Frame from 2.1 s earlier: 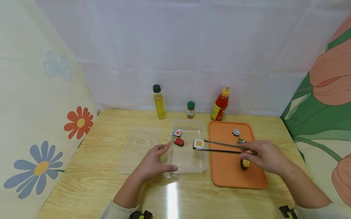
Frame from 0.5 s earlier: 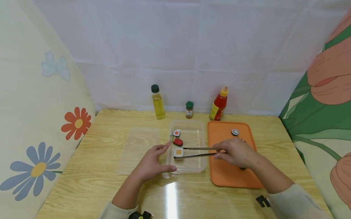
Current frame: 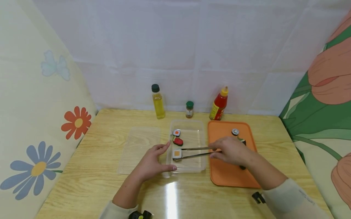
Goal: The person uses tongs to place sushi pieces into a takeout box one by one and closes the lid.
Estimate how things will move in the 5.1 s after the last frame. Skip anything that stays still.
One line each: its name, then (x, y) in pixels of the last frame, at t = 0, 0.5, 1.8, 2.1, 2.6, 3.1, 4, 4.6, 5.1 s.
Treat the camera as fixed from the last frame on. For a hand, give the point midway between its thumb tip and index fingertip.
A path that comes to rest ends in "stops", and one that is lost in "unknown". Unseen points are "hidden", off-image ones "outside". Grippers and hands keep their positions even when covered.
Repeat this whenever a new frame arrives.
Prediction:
metal tongs: (201, 151) (200, 151) (209, 153) (215, 153) (222, 153) (229, 151) (243, 145) (248, 143) (253, 141)
right hand: (196, 151) (195, 151) (208, 154) (213, 155) (221, 157) (229, 156) (242, 152) (246, 148) (251, 146)

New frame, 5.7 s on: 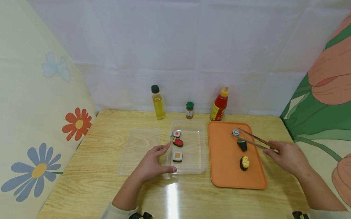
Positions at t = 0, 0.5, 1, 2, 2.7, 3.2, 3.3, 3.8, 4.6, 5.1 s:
metal tongs: (256, 142) (255, 142) (254, 141) (245, 139) (239, 136) (231, 135) (229, 135) (222, 135) (215, 136) (211, 131)
small round sushi roll: (236, 133) (236, 132) (235, 132) (224, 131) (216, 129) (207, 128) (205, 128) (199, 129) (193, 133) (191, 133)
right hand: (252, 146) (251, 146) (250, 146) (243, 144) (238, 143) (229, 141) (227, 141) (220, 139) (210, 138) (207, 133)

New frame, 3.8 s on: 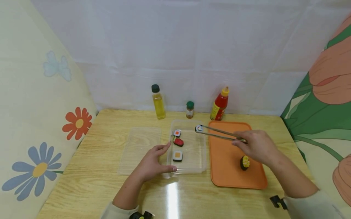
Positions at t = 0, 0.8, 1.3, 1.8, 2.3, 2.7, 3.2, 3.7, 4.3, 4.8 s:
metal tongs: (223, 134) (215, 135) (211, 131) (207, 129) (206, 127) (205, 126) (206, 126) (210, 126) (216, 129) (221, 132)
small round sushi roll: (199, 128) (194, 132) (191, 132) stops
right hand: (220, 139) (210, 137) (207, 132) (204, 129) (203, 127) (202, 127) (202, 126) (206, 125) (213, 129) (217, 133)

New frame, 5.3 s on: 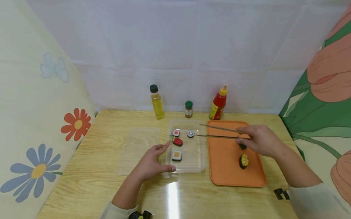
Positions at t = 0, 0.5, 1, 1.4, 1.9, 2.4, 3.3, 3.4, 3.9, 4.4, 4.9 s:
metal tongs: (226, 133) (231, 136) (236, 140) (240, 143) (247, 147) (255, 149) (263, 155) (263, 156) (264, 157) (263, 156) (260, 154)
cone-shaped sushi hand roll: (242, 145) (242, 145) (242, 145) (242, 145) (242, 145) (242, 145) (242, 145) (242, 145) (241, 143) (240, 141) (236, 140)
right hand: (224, 136) (230, 141) (235, 144) (239, 148) (245, 153) (253, 156) (261, 162) (261, 163) (261, 164) (261, 163) (259, 161)

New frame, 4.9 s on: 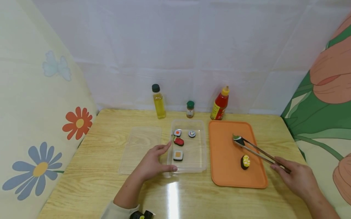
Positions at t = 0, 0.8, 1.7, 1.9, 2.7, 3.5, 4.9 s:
metal tongs: (262, 155) (256, 150) (246, 144) (243, 143) (229, 140) (219, 141) (211, 136)
cone-shaped sushi hand roll: (239, 141) (231, 137) (219, 134) (216, 133) (202, 133) (193, 138) (191, 141)
right hand: (261, 161) (254, 157) (244, 150) (241, 149) (227, 145) (216, 144) (205, 138)

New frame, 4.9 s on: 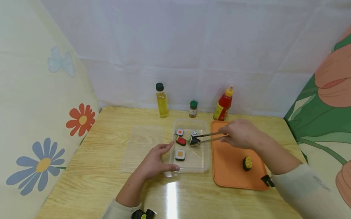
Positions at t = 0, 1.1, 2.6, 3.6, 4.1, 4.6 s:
metal tongs: (214, 136) (219, 137) (235, 143) (252, 153) (259, 158) (268, 166)
right hand: (207, 138) (215, 138) (234, 146) (252, 160) (258, 164) (266, 171)

